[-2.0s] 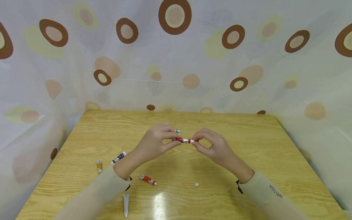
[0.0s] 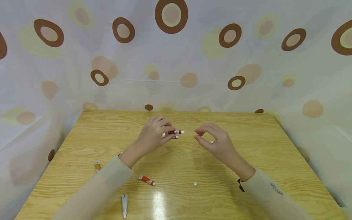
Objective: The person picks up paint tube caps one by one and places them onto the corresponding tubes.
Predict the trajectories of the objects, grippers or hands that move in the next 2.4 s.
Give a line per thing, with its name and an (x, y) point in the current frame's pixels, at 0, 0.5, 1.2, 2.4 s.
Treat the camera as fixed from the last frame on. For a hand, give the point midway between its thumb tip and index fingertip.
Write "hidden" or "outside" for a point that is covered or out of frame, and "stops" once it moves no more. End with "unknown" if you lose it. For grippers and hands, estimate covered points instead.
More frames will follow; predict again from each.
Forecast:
dark red paint tube: (174, 132) (172, 134) (173, 139) (172, 140)
left hand: (179, 132) (178, 134) (179, 139) (177, 140)
right hand: (199, 135) (203, 138) (200, 159) (196, 181)

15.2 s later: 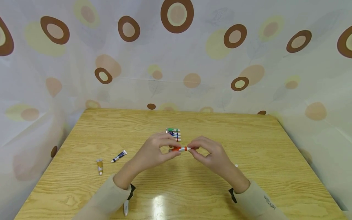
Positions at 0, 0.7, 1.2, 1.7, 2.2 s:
orange-red paint tube: (179, 149) (180, 146) (181, 144) (181, 143) (178, 140)
small white cap: (189, 149) (190, 147) (191, 144) (191, 142) (187, 140)
left hand: (185, 150) (186, 146) (187, 145) (188, 144) (185, 141)
right hand: (192, 149) (193, 148) (194, 144) (195, 143) (205, 141)

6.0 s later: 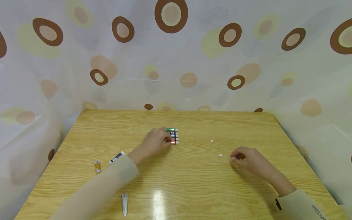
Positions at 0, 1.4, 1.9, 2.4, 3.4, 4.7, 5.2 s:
white paint tube: (125, 204) (125, 204) (125, 204) (125, 205) (147, 179) (165, 148) (169, 147)
small white cap: (233, 158) (220, 149) (218, 149) (215, 149) (214, 149) (190, 145) (183, 147)
left hand: (175, 142) (148, 169) (138, 194) (134, 199) (151, 178) (167, 148) (170, 147)
right hand: (233, 158) (221, 147) (219, 148) (217, 149) (215, 148) (192, 145) (187, 147)

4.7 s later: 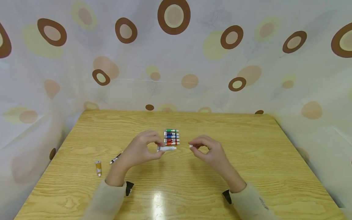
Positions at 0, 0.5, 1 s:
small white cap: (191, 146) (184, 148) (182, 149)
right hand: (193, 145) (188, 148) (186, 148)

